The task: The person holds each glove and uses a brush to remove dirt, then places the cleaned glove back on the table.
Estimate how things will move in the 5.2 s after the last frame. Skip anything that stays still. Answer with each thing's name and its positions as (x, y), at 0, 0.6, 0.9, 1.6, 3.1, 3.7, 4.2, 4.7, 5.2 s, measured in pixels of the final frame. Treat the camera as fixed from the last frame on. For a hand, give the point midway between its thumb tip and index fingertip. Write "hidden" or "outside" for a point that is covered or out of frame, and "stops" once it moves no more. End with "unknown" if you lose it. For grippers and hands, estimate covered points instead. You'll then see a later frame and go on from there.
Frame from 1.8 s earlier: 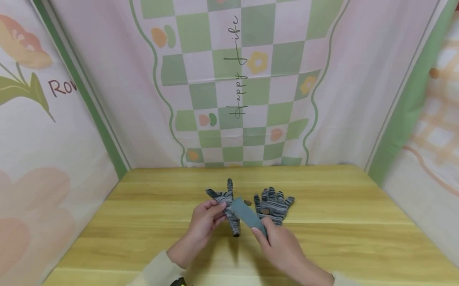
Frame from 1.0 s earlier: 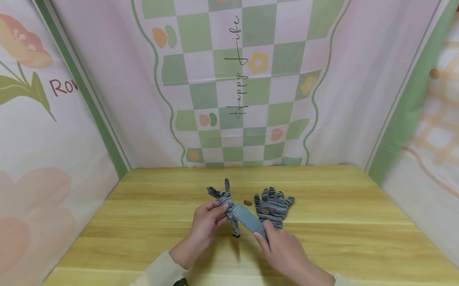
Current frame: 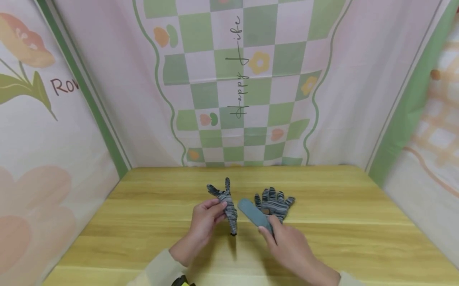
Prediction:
blue-gray cleaning brush: (257, 217) (249, 220) (254, 225) (252, 214) (252, 227) (244, 219) (245, 227) (253, 217) (245, 213)
left hand: (235, 203) (237, 202) (237, 204) (235, 202) (231, 196) (235, 199) (231, 196) stops
right hand: (272, 228) (266, 233) (272, 237) (268, 225) (268, 236) (260, 232) (260, 238) (269, 229) (260, 227)

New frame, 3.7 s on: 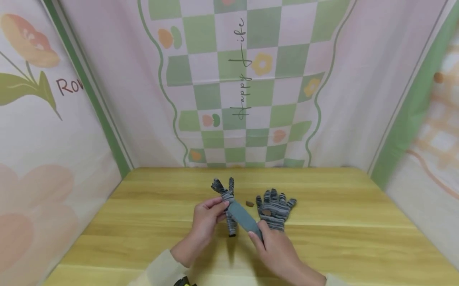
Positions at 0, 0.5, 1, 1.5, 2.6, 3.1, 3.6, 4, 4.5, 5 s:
gray striped knit glove: (229, 203) (226, 201) (226, 199) (227, 201) (228, 202) (227, 202) (226, 201) (222, 195) (223, 194) (227, 192)
blue-gray cleaning brush: (246, 220) (247, 228) (254, 218) (247, 214) (250, 211) (245, 214) (248, 217) (259, 222) (267, 223) (274, 226)
left hand: (237, 200) (233, 197) (232, 194) (234, 196) (234, 196) (234, 196) (232, 194) (229, 190) (227, 187) (229, 184)
right hand: (261, 233) (262, 239) (270, 231) (261, 228) (264, 223) (261, 229) (264, 232) (274, 235) (282, 236) (289, 238)

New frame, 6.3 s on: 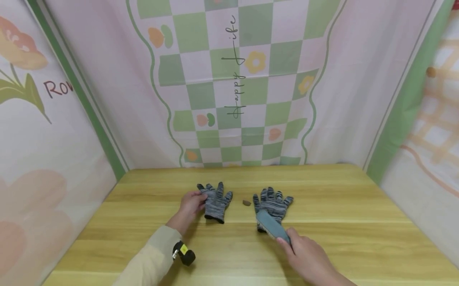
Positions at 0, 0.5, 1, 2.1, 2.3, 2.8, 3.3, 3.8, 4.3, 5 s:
gray striped knit glove: (271, 207) (271, 207) (271, 207) (271, 207) (271, 207) (272, 210) (273, 211) (272, 212) (272, 212) (274, 217)
blue-gray cleaning brush: (274, 227) (275, 228) (280, 228) (301, 220) stops
left hand: (215, 194) (212, 198) (211, 196) (264, 211) (266, 214) (271, 218) (272, 219) (272, 217) (271, 215) (274, 220)
right hand: (289, 241) (291, 241) (294, 239) (318, 232) (321, 231) (322, 231) (323, 230) (324, 231) (323, 230) (321, 233)

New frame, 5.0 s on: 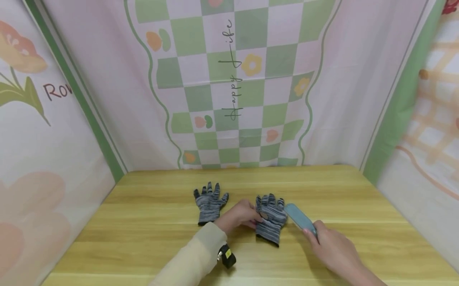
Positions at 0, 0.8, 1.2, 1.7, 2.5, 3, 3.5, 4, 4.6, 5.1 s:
gray striped knit glove: (271, 217) (258, 214) (252, 211) (247, 214) (239, 215) (235, 215) (236, 214) (236, 214) (234, 212) (238, 215)
blue-gray cleaning brush: (301, 220) (289, 215) (278, 213) (262, 210) (255, 212) (266, 213) (250, 212) (251, 215) (263, 216) (252, 216)
small brown dirt clump: (264, 214) (255, 208) (248, 204) (244, 204) (238, 205) (235, 205) hidden hidden (232, 205) (232, 205)
left hand: (271, 221) (257, 209) (251, 210) (244, 212) (239, 208) (236, 208) (238, 210) (238, 208) (237, 210) (240, 212)
right hand: (317, 232) (304, 227) (293, 224) (278, 222) (270, 225) (280, 224) (267, 225) (268, 227) (278, 226) (269, 228)

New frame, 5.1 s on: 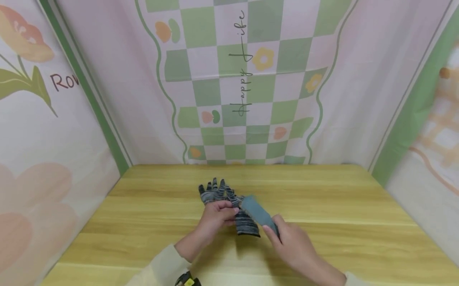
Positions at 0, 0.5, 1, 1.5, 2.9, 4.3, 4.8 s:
blue-gray cleaning brush: (260, 214) (259, 218) (270, 218) (259, 211) (262, 205) (256, 215) (257, 221)
right hand: (277, 228) (276, 232) (286, 230) (276, 225) (276, 217) (274, 230) (274, 235)

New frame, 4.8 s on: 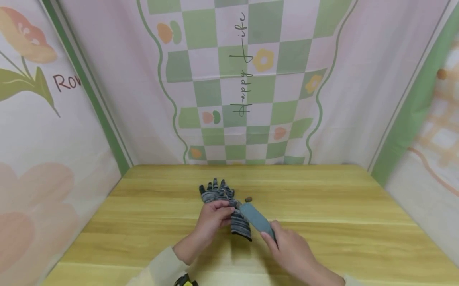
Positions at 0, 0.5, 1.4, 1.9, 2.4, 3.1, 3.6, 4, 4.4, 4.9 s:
blue-gray cleaning brush: (257, 220) (274, 216) (255, 224) (274, 209) (255, 209) (261, 213) (259, 207) (256, 210) (262, 213) (272, 223)
small brown dirt clump: hidden (236, 203) (238, 202) (235, 200) (238, 203) (241, 206) hidden hidden hidden (250, 216)
right hand: (274, 235) (289, 229) (272, 239) (291, 225) (272, 223) (278, 227) (276, 221) (274, 224) (279, 227) (288, 234)

